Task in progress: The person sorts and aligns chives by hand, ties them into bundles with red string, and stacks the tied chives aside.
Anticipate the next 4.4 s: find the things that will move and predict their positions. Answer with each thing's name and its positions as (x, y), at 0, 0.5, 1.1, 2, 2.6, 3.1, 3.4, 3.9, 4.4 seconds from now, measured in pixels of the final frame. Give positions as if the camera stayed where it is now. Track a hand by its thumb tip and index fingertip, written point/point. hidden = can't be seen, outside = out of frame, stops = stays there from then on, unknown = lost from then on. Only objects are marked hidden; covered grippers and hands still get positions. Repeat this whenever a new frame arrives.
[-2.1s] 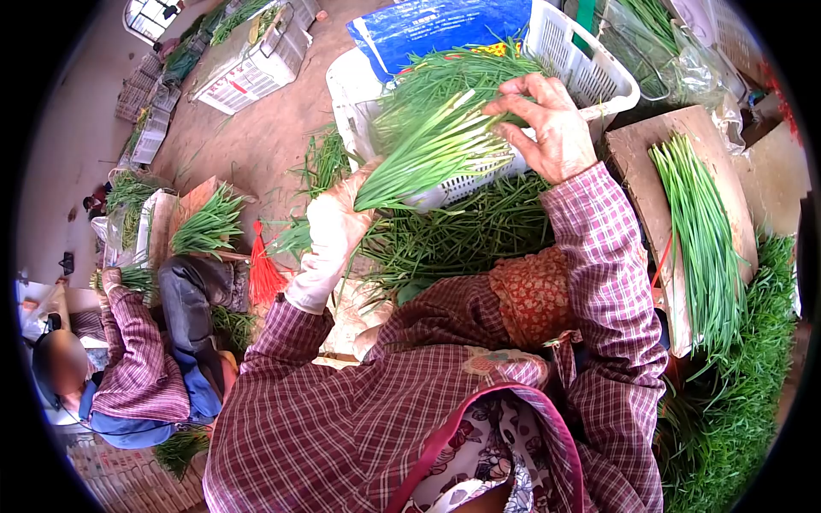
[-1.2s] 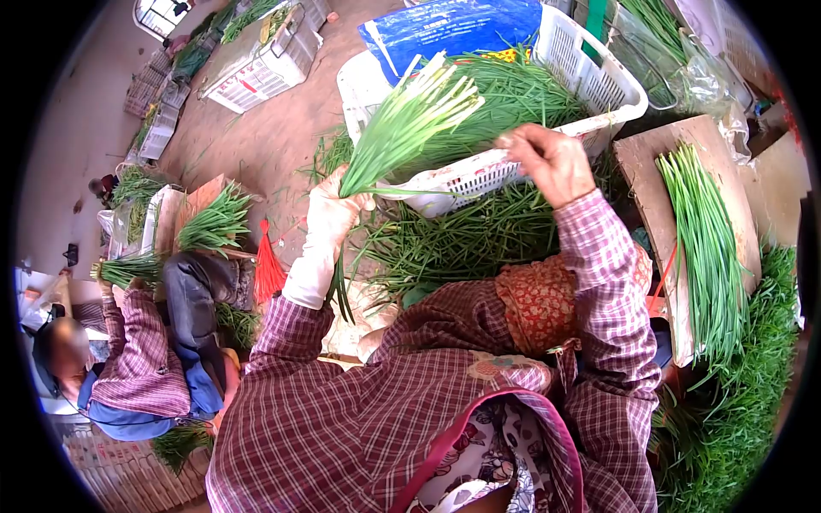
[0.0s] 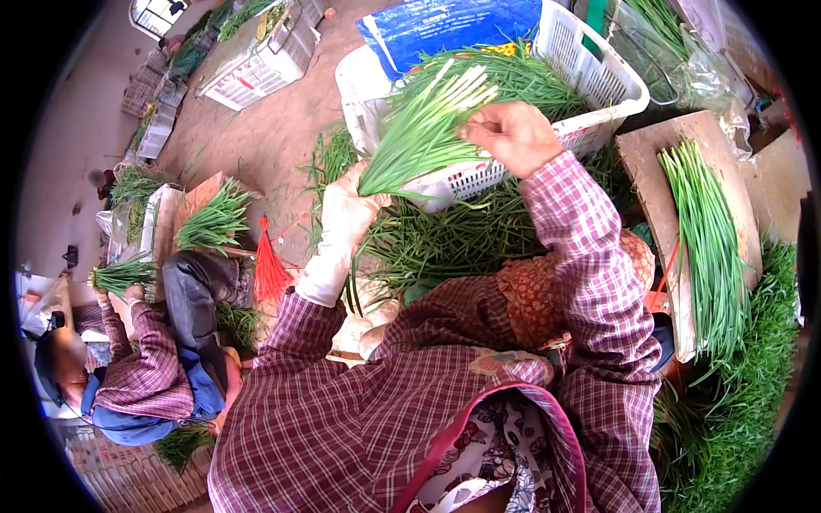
bunch of green chives: (413, 141) (417, 128) (505, 160) (443, 172) (347, 94) (374, 70) (400, 67) (407, 74) (362, 84)
left hand: (387, 195)/(384, 168) (393, 184)/(385, 156) (479, 243)/(476, 170) (420, 85)/(452, 50) (233, 23)/(246, 9) (229, 25)/(239, 14) (258, 20)/(269, 13) (284, 12)/(298, 7) (275, 8)/(284, 8)
right hand: (465, 132)/(478, 136) (527, 189)/(542, 173) (488, 133)/(496, 122) (415, 188)/(404, 171) (530, 179)/(532, 158) (536, 161)/(543, 155) (468, 146)/(471, 139) (440, 141)/(454, 142) (517, 217)/(522, 230)

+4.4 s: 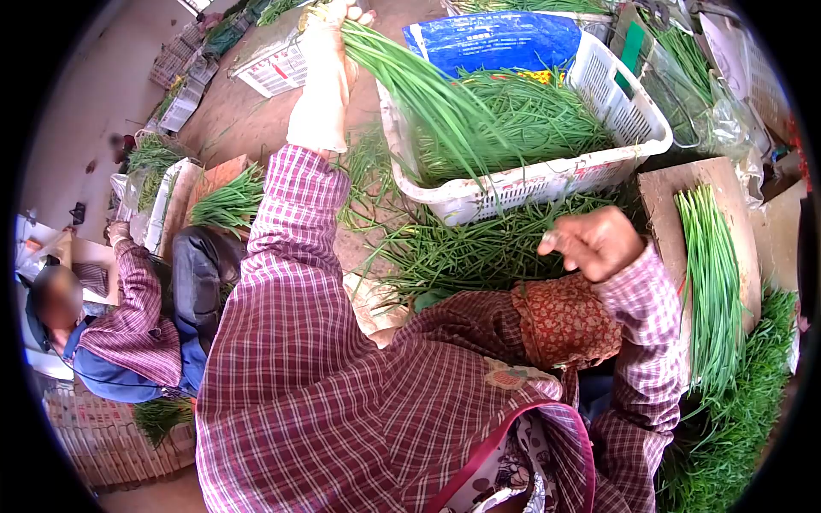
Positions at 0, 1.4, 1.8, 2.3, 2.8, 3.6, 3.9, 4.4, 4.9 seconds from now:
bunch of green chives: (417, 90) (466, 201) (460, 200) (464, 199) (466, 202) (447, 200) (451, 202) stops
left hand: outside/(355, 1) (533, 279)/(536, 279) (511, 269)/(509, 272) (524, 272)/(526, 267) (530, 294)/(532, 286) (521, 290)/(551, 270) (529, 286)/(553, 273) (520, 293)/(546, 280) (513, 266)/(537, 253)
right hand: (548, 236)/(550, 249) (479, 177)/(477, 175) (456, 174)/(457, 159) (465, 172)/(473, 162) (528, 116)/(534, 112) (474, 215)/(483, 211) (480, 212)/(485, 211) (473, 221)/(479, 217) (484, 221)/(488, 212)

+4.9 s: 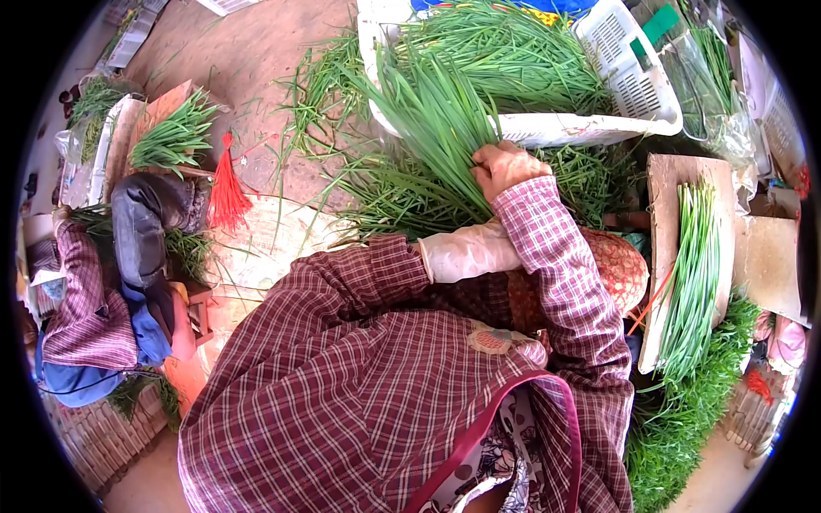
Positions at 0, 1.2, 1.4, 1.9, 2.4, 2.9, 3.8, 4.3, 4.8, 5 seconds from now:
bunch of green chives: (446, 139) (450, 142) (452, 143) (445, 138) (445, 137) (461, 148) (533, 91) (412, 29) (486, 62) (493, 68)
left hand: (509, 227)/(540, 218) (524, 248)/(554, 232) (529, 262)/(555, 241) (512, 264)/(540, 246) (525, 257)/(549, 245) (531, 233)/(539, 222) (559, 202)/(567, 187) unknown
right hand: (480, 170)/(485, 159) (489, 176)/(496, 172) (492, 178)/(500, 173) (465, 157)/(475, 147) (476, 162)/(485, 157) (541, 158)/(537, 158) (598, 102)/(591, 101) (584, 200)/(587, 188) (649, 141)/(645, 129) (614, 126)/(615, 108)

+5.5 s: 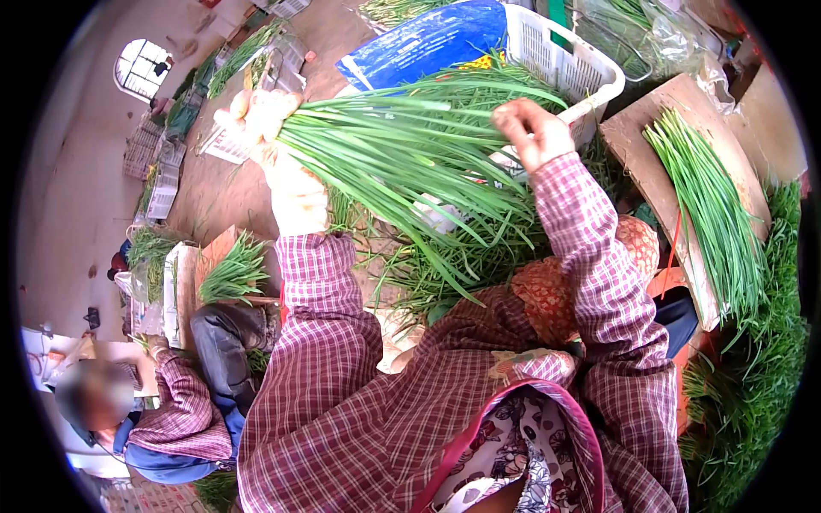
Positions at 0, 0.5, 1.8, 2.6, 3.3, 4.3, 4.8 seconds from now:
bunch of green chives: (398, 154) (388, 151) (384, 140) (407, 109) (723, 100) hidden hidden
left hand: (219, 114)/(242, 120) (221, 110)/(243, 113) (264, 122)/(267, 112) (271, 88)/(266, 67) outside (351, 147)/(336, 145) (365, 153)/(334, 149)
right hand: (499, 120)/(498, 119) (468, 165)/(466, 157) (513, 153)/(512, 143) (550, 159)/(570, 114) (735, 121)/(733, 77) (525, 127)/(507, 96) (401, 153)/(388, 138)

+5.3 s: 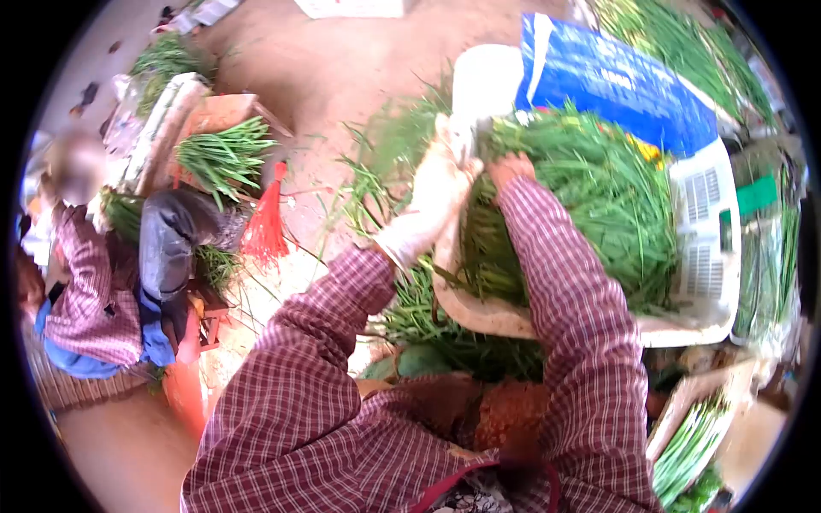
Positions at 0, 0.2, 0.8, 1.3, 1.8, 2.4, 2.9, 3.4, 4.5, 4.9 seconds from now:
thick bunch of green chives: hidden (500, 183) (498, 192) (539, 172) (609, 173) (622, 197) hidden (766, 410) (597, 452) (593, 439)
left hand: (478, 156)/(443, 118) (477, 161)/(438, 119) (469, 152)/(433, 119) (449, 133)/(441, 121) (494, 162)/(470, 107) (624, 199)/(629, 177) (563, 264)/(575, 203) outside/(671, 494) (524, 486)/(547, 446) (495, 467)/(516, 439)
right hand: (495, 185)/(490, 172) (498, 207)/(490, 179) (496, 218)/(500, 185) (539, 163)/(546, 145) (621, 153)/(633, 143) (623, 196)/(643, 162) unknown

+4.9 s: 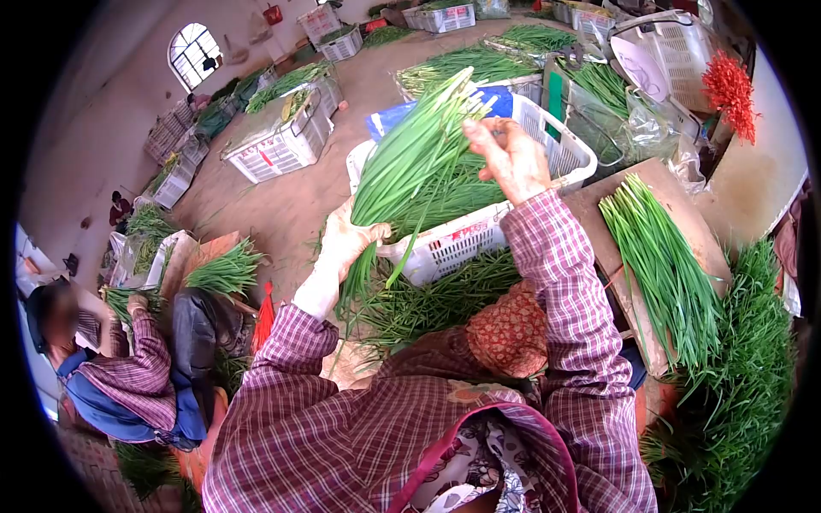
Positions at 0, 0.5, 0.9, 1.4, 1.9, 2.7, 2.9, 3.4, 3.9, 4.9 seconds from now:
thick bunch of green chives: (398, 173) (379, 168) (383, 175) (360, 184) (376, 191) (347, 200) (363, 203) (354, 203) (360, 200) (379, 235)
left hand: (390, 228)/(382, 204) (317, 190)/(336, 174) (324, 187)/(339, 174) (325, 203)/(326, 162) (329, 206)/(348, 164) (305, 204)/(320, 168) (318, 201)/(339, 168) (312, 203)/(329, 171) (320, 208)/(333, 170) (367, 272)/(372, 270)
right hand: (470, 128)/(489, 129) (524, 146)/(526, 151) (432, 155)/(446, 147) (513, 169)/(520, 163) (449, 177)/(450, 166) (515, 183)/(522, 172) (431, 164)/(435, 161) (517, 196)/(519, 191) (459, 183)/(465, 184) (460, 181)/(460, 174)

